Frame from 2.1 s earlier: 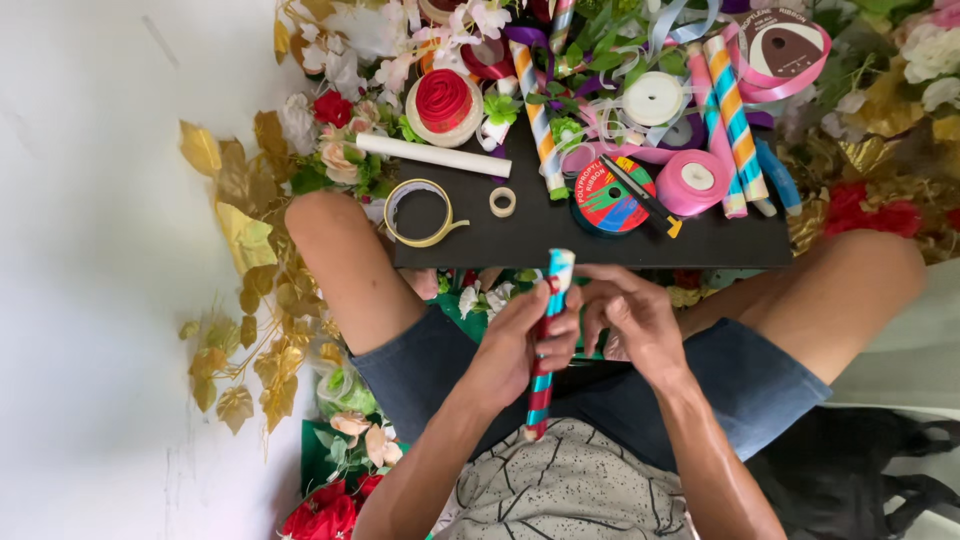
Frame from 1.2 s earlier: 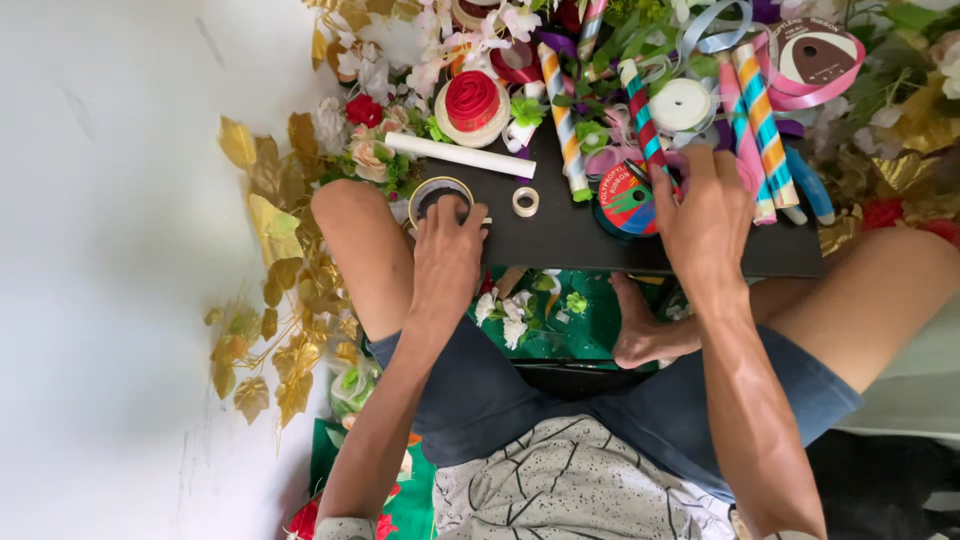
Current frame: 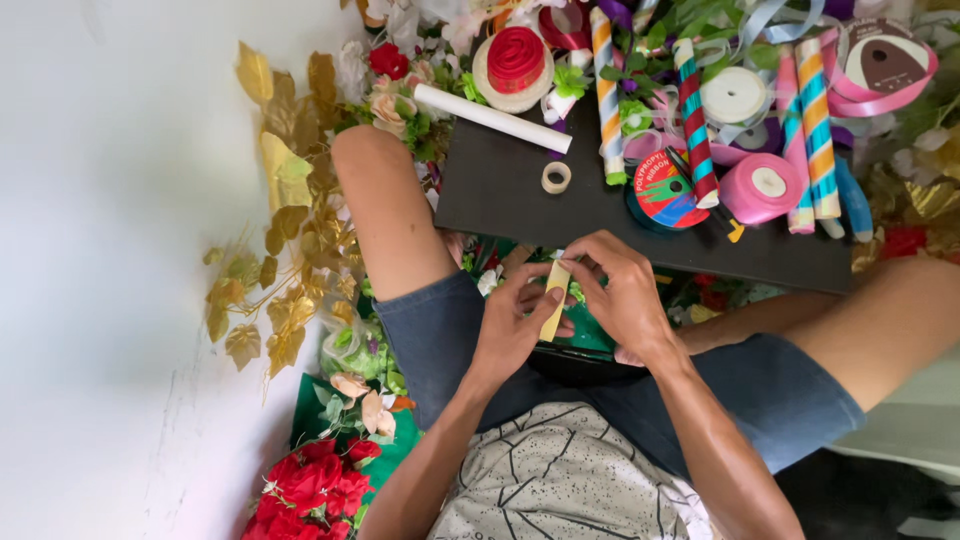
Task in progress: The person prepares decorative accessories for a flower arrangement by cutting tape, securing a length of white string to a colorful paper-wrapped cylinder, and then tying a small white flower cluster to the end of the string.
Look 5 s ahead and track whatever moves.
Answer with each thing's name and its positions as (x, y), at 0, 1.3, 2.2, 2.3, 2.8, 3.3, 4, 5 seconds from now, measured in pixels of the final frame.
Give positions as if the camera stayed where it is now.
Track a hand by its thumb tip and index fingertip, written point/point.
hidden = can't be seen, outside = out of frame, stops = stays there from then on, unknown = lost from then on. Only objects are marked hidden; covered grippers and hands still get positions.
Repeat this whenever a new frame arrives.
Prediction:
large yellowish tape roll: (555, 301) (531, 282) stops
black utility knife: (711, 204) (711, 204) (711, 204) (711, 204) (711, 204) (728, 230) (627, 263) hidden
left hand: (560, 291)/(562, 270) (534, 268)/(541, 255) stops
right hand: (565, 259)/(563, 256) (541, 239)/(538, 243) (573, 249)/(551, 248) (586, 254)/(566, 250) (740, 215)/(746, 200) (716, 245)/(731, 227) (630, 276)/(620, 285) (599, 262)/(582, 245)

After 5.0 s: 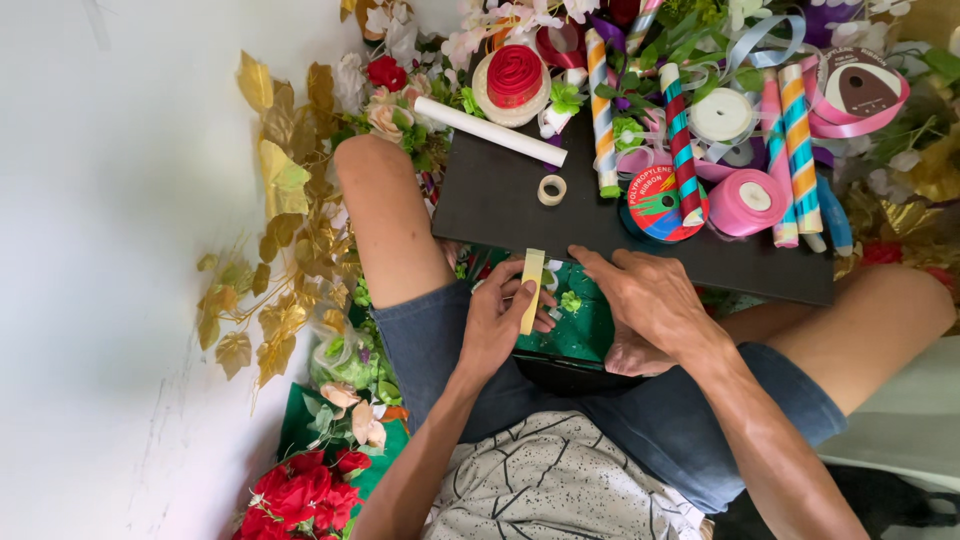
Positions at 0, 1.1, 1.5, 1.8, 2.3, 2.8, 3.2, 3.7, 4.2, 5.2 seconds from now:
large yellowish tape roll: (531, 293) (550, 295) (550, 295) (549, 295) (549, 299) (550, 299) (550, 299) (563, 303) stops
black utility knife: hidden (577, 236) (574, 235) (566, 235) (570, 232) (587, 242) (601, 250) (619, 261) (605, 242) hidden
left hand: (529, 285)/(535, 264) (551, 283)/(557, 269) (551, 282)/(557, 267) (550, 281)/(556, 267) (552, 288)/(554, 272) (554, 289)/(556, 271) (553, 289)/(556, 271) (565, 294)/(570, 277) (575, 287)/(578, 272) (573, 293)/(576, 273)
right hand: (596, 273)/(580, 256) (573, 248)/(573, 246) (559, 250)/(572, 240) (547, 251)/(573, 236) (549, 244)/(570, 232) (604, 294)/(587, 255) (606, 275)/(576, 253) (617, 266)/(603, 245) (582, 254)/(587, 232) (628, 271)/(598, 251)

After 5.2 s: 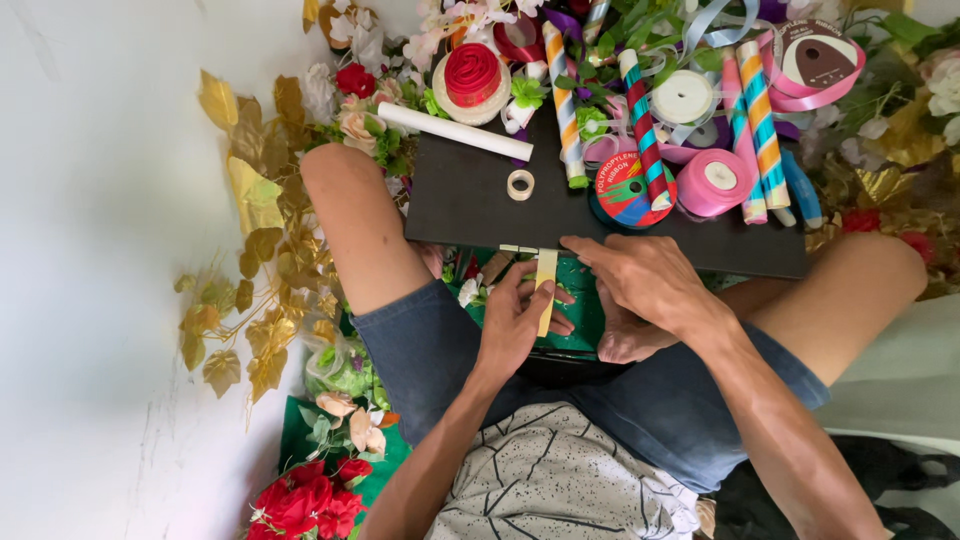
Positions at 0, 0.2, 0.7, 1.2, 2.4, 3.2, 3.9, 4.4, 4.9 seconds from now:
large yellowish tape roll: (546, 294) (545, 294) (546, 294) (567, 294) (566, 294) (564, 295) (566, 296) (575, 301) (586, 293)
black utility knife: hidden hidden hidden (600, 240) (583, 234) hidden hidden (642, 250) (613, 243)
left hand: (548, 285)/(550, 265) (548, 286)/(551, 266) (551, 284)/(550, 264) (571, 282)/(573, 263) (575, 287)/(572, 265) (570, 291)/(567, 268) (572, 291)/(569, 267) (580, 295)/(575, 270) (592, 287)/(591, 267)
right hand: (598, 259)/(568, 241) (600, 269)/(570, 247) (595, 271)/(564, 241) (586, 247)/(578, 227) (559, 248)/(579, 224) (619, 264)/(594, 252) (615, 270)/(595, 252) (634, 257)/(612, 240) (599, 249)/(600, 231)

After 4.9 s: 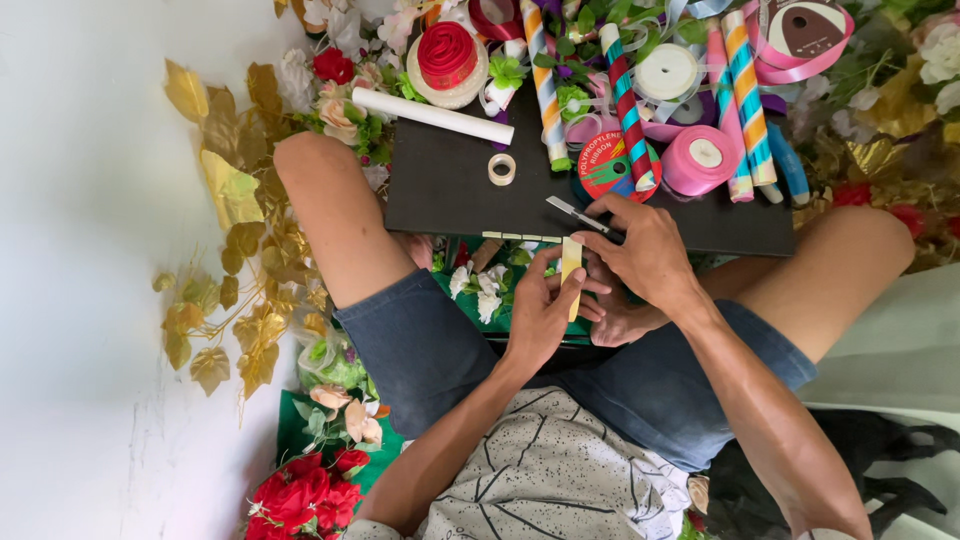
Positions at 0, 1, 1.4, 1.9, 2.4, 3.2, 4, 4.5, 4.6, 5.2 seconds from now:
large yellowish tape roll: (571, 279) (571, 283) (570, 284) (569, 283) (570, 286) (593, 281) stops
black utility knife: (597, 226) (590, 223) hidden hidden hidden (620, 224) (618, 222) (629, 221) (626, 221) (614, 219)
left hand: (577, 272)/(576, 252) (576, 281)/(572, 253) (576, 281)/(573, 252) (576, 280)/(568, 253) (575, 284)/(568, 255) (601, 277)/(591, 249) stops
right hand: (584, 233)/(584, 215) (573, 229)/(582, 216) (620, 247)/(598, 238) (625, 253)/(595, 238) (631, 254)/(610, 245) (601, 234)/(609, 213) (595, 234)/(610, 211) (599, 232)/(613, 214) (594, 235)/(613, 213) (587, 233)/(610, 212)

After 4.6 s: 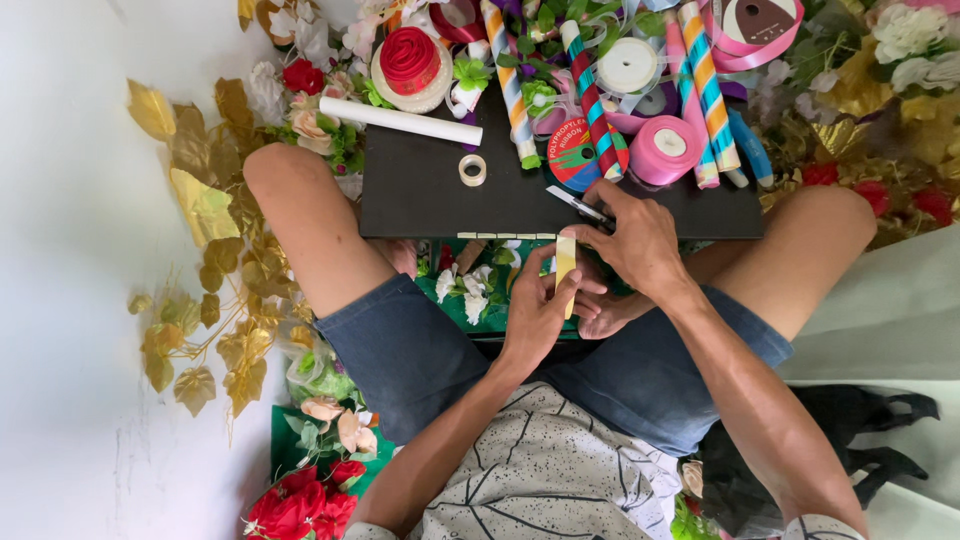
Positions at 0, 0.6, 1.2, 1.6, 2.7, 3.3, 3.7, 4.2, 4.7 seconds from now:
large yellowish tape roll: (566, 278) (565, 278) (564, 279) (567, 279) (591, 278) stops
black utility knife: (597, 214) (586, 213) (603, 232) (609, 229) (626, 222) (614, 219) (608, 218) (605, 215) (627, 231)
left hand: (575, 273)/(567, 247) (574, 276)/(564, 246) (571, 280)/(563, 249) (573, 280)/(562, 248) (597, 279)/(585, 244) (595, 274)/(584, 241) (594, 274)/(585, 241) (593, 282)/(585, 248) (592, 282)/(581, 246)
right hand: (567, 230)/(584, 207) (560, 229)/(582, 206) (606, 228)/(587, 218) (617, 243)/(589, 231) (604, 226)/(593, 203) (600, 226)/(602, 206) (583, 232)/(596, 206) (583, 228)/(599, 203) (632, 228)/(607, 216)

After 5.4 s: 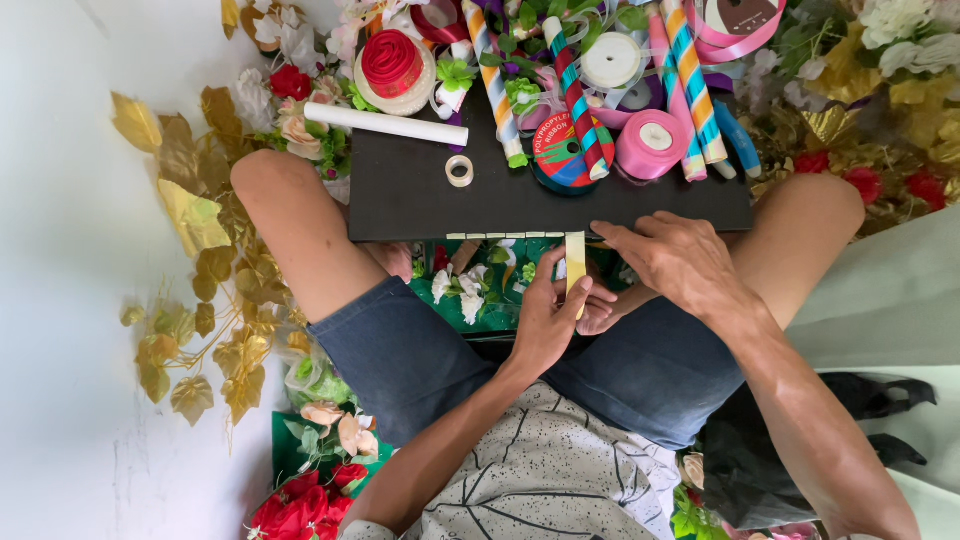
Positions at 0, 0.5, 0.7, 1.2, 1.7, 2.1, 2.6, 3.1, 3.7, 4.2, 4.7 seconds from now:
large yellowish tape roll: (576, 278) (576, 279) (591, 282) (599, 272) stops
black utility knife: (629, 228) (640, 228) (645, 229) (624, 216) (620, 214) (629, 212) (630, 211) (629, 212) (620, 208) (625, 213) hidden
left hand: (583, 280)/(572, 243) (582, 283)/(570, 246) (596, 285)/(586, 248) (607, 272)/(600, 239) (609, 271)/(603, 240) (604, 272)/(596, 238) (615, 278)/(608, 243) (608, 271)/(601, 240) (607, 272)/(600, 240) (605, 278)/(602, 244) (604, 275)/(629, 275)
right hand: (625, 241)/(601, 233) (630, 240)/(606, 232) (635, 230)/(612, 213) (609, 221)/(607, 207) (602, 222)/(611, 208) (600, 227)/(603, 213) (598, 224)/(602, 214) (598, 229)/(607, 213) (589, 225)/(612, 204) (597, 222)/(616, 207) (652, 238)/(619, 222)

